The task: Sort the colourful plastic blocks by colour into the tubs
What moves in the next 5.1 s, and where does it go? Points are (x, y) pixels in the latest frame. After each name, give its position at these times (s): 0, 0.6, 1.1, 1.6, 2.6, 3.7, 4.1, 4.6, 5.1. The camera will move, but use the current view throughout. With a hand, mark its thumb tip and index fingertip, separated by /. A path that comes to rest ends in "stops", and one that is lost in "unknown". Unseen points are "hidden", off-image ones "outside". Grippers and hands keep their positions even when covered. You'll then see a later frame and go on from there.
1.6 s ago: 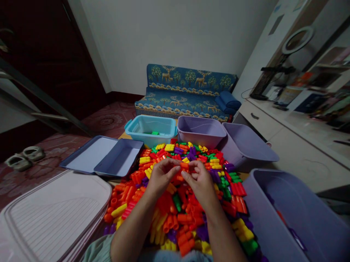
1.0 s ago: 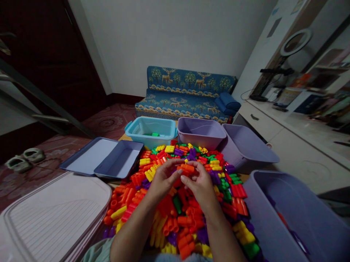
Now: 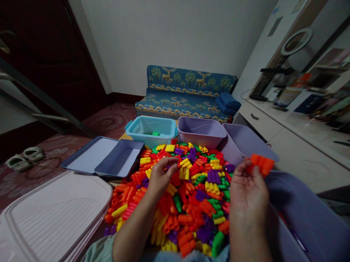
orange plastic blocks: (261, 164) (284, 217) stops
yellow plastic blocks: hidden hidden hidden hidden (204, 167) (188, 169) (191, 171) (183, 170) (187, 173)
left hand: (179, 165)/(179, 161) (175, 173)/(178, 169) (174, 182)/(180, 172) (175, 175)/(184, 163) (175, 171)/(181, 165) (176, 168)/(177, 166) (177, 188)/(185, 179) (178, 168)/(177, 163) (181, 171)/(182, 164)
right hand: (253, 165)/(256, 166) (260, 167)/(255, 162) (187, 182)/(181, 167) (186, 171)/(185, 163) (201, 166)/(201, 160) (187, 171)/(188, 163) (189, 173)/(190, 165) (183, 176)/(185, 162) (182, 179)/(186, 166)

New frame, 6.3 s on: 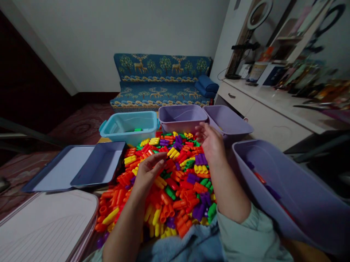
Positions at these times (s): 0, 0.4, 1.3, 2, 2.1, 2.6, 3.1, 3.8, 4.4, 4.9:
red plastic blocks: hidden (183, 155) (178, 155) (169, 155) (177, 148) (176, 151) (185, 147) (183, 148) (167, 157) (158, 163)
left hand: (167, 161)/(167, 155) (156, 158)/(159, 155) (160, 162)/(160, 157) (165, 162)/(166, 161) (163, 161)/(163, 160) (140, 150)/(152, 143) (174, 181)/(173, 174) (170, 176)/(172, 174) (153, 157)/(162, 150) (144, 151)/(163, 148)
right hand: (205, 125)/(201, 126) (181, 159)/(179, 151) (179, 151)/(179, 148) (172, 155)/(173, 155) (180, 150)/(181, 151) (179, 152)/(178, 147) (186, 148)/(187, 142) (184, 149)/(184, 144) (170, 158)/(170, 151) (161, 171)/(157, 159)

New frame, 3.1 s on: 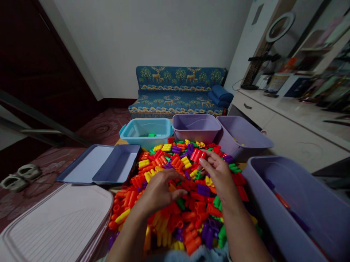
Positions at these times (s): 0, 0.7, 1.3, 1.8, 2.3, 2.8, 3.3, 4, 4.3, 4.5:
red plastic blocks: (198, 156) (196, 158) (179, 165) (170, 170) (178, 166) (177, 165) (177, 165) (172, 163) (139, 155) (121, 159)
left hand: (185, 190)/(184, 182) (181, 185)/(183, 183) (167, 163)/(175, 157) (159, 157)/(175, 155) (167, 164)/(179, 156) (176, 167)/(177, 161) (176, 165)/(178, 158) (176, 167)/(176, 160) (141, 159)/(139, 154) (124, 163)/(122, 157)
right hand: (199, 158)/(200, 152) (197, 159)/(197, 153) (182, 166)/(183, 159) (173, 178)/(170, 166) (178, 171)/(178, 161) (183, 165)/(184, 163) stops

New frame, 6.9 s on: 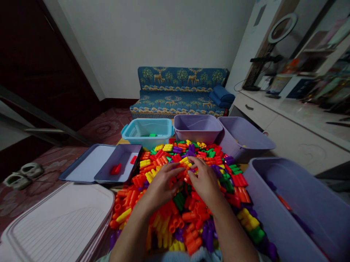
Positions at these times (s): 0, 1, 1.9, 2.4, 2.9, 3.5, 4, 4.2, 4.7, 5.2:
orange plastic blocks: hidden (184, 173) (179, 168) (179, 167) (181, 168) (182, 170) (184, 171) (187, 167) (226, 154) (290, 169)
left hand: (181, 181)/(187, 168) (179, 176)/(179, 163) (179, 172)/(179, 159) (173, 166)/(172, 154) (181, 172)/(181, 159) (179, 170)/(180, 157) (179, 171)/(181, 160) (179, 169)/(181, 160) (176, 167)/(177, 161) (175, 167)/(176, 162)
right hand: (191, 170)/(186, 158) (192, 168)/(189, 161) (179, 172)/(182, 160) (182, 172)/(181, 160) (180, 176)/(179, 161) (182, 175)/(181, 165) (179, 177)/(179, 167) (182, 169)/(184, 160) (233, 153)/(230, 151) (297, 173)/(290, 163)

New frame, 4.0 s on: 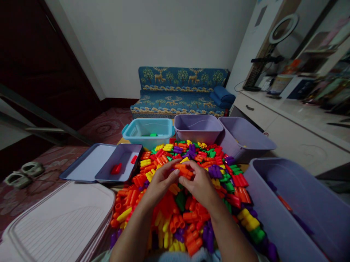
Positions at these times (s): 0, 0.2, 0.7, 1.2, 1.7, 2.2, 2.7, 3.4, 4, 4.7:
orange plastic blocks: (184, 171) (187, 167) (227, 154) (291, 170) (245, 151) (210, 140) (210, 128) (210, 127) (264, 155) (286, 168)
left hand: (180, 170)/(182, 160) (180, 169)/(181, 160) (177, 167)/(178, 161) (176, 167)/(177, 162) (177, 167)/(177, 161) (187, 153)/(190, 150) (189, 145)/(192, 143) (188, 142)/(192, 133) (180, 165)/(184, 160) (178, 170)/(181, 166)
right hand: (180, 176)/(180, 167) (183, 169)/(185, 160) (233, 153)/(230, 151) (298, 173)/(291, 163) (250, 153)/(242, 151) (208, 137)/(207, 138) (208, 126)/(208, 129) (209, 122)/(207, 125) (273, 154)/(262, 149) (294, 175)/(287, 162)

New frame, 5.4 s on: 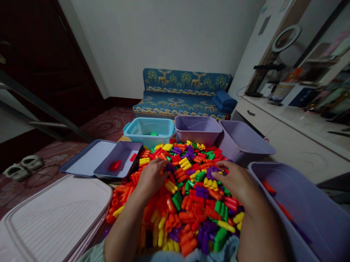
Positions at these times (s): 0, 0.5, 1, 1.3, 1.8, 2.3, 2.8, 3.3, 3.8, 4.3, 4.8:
purple plastic block: (213, 173) (202, 169) (180, 164) (181, 163) (192, 141) hidden hidden hidden hidden hidden hidden
left hand: (168, 172)/(170, 163) (167, 175)/(171, 167) (177, 165)/(178, 156) (176, 163)/(180, 156) (182, 137)/(184, 134) (182, 139)/(184, 134) (177, 160)/(187, 156) (176, 167)/(181, 157) (174, 165)/(179, 159) stops
right hand: (214, 172)/(215, 166) (199, 174)/(200, 168) (180, 171)/(180, 158) (181, 169)/(183, 160) (189, 143)/(191, 139) (197, 135)/(197, 132) (193, 164)/(185, 155) (190, 172)/(186, 161) (188, 176)/(182, 169) stops

